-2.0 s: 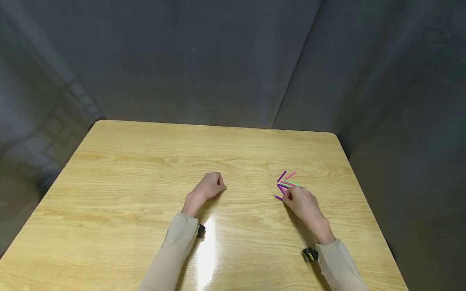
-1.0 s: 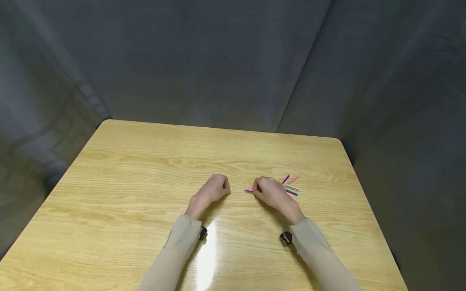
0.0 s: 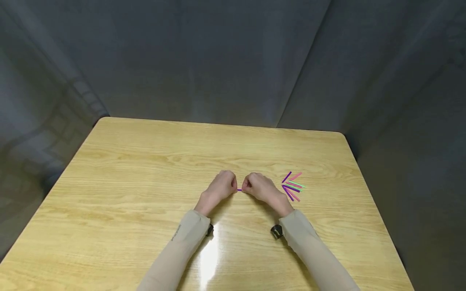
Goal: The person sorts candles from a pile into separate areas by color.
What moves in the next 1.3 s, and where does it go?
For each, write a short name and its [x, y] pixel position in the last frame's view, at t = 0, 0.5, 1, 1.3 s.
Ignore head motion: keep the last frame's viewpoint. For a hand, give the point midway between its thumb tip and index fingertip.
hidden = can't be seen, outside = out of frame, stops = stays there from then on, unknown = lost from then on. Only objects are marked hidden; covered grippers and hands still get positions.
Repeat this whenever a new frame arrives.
right hand: [246, 191] [253, 192] [262, 191] [274, 185]

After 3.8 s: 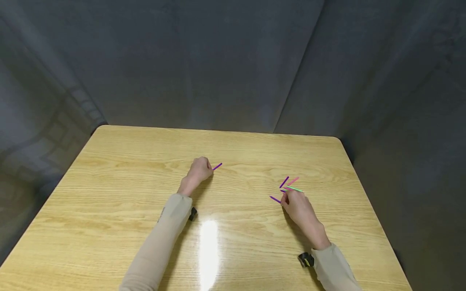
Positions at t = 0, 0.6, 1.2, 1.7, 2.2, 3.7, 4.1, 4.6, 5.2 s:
purple candle: [217, 167] [217, 167] [220, 169] [226, 169] stops
purple candle: [275, 199] [269, 198] [264, 198] [258, 198] [250, 199] [238, 200] stops
left hand: [211, 172] [213, 173] [215, 174] [222, 175] [222, 175] [233, 198] stops
right hand: [289, 204] [283, 202] [276, 202] [269, 201] [260, 201] [248, 200] stops

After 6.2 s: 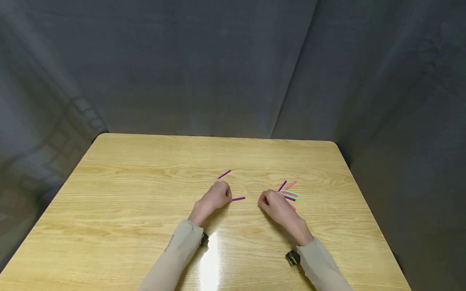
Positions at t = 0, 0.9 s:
purple candle: [238, 199] [234, 189]
left hand: [229, 201] [226, 192]
right hand: [264, 205] [292, 197]

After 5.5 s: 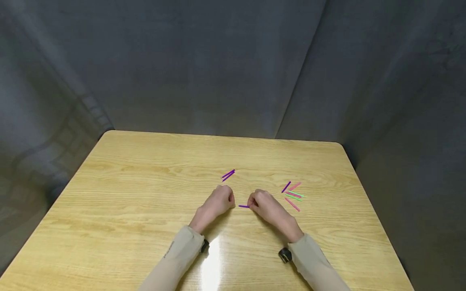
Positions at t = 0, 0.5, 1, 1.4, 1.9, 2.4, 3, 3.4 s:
purple candle: [245, 206] [243, 207] [242, 207] [242, 206] [244, 204] [242, 202] [239, 195] [236, 189]
left hand: [234, 207] [236, 208] [234, 208] [235, 207] [235, 207] [234, 206] [230, 199] [227, 195]
right hand: [253, 208] [250, 208] [249, 208] [250, 208] [255, 207] [260, 205] [273, 195] [284, 190]

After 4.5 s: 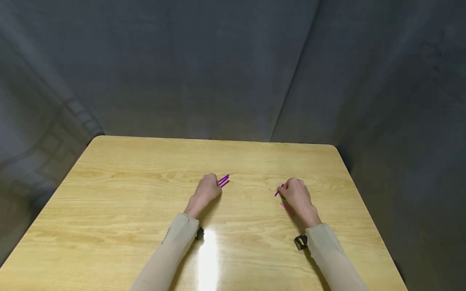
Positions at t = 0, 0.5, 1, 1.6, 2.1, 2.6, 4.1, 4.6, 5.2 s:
purple candle: [279, 191] [277, 187] [264, 193] [258, 196] [246, 207] [236, 213] [234, 209] [226, 189] [217, 177]
left hand: [218, 190] [217, 189] [216, 190] [221, 190] [227, 200] [231, 210] [225, 210] [218, 194] [207, 184]
right hand: [285, 193] [280, 195] [272, 198] [265, 199] [253, 207] [242, 213] [250, 211] [254, 215] [263, 221]

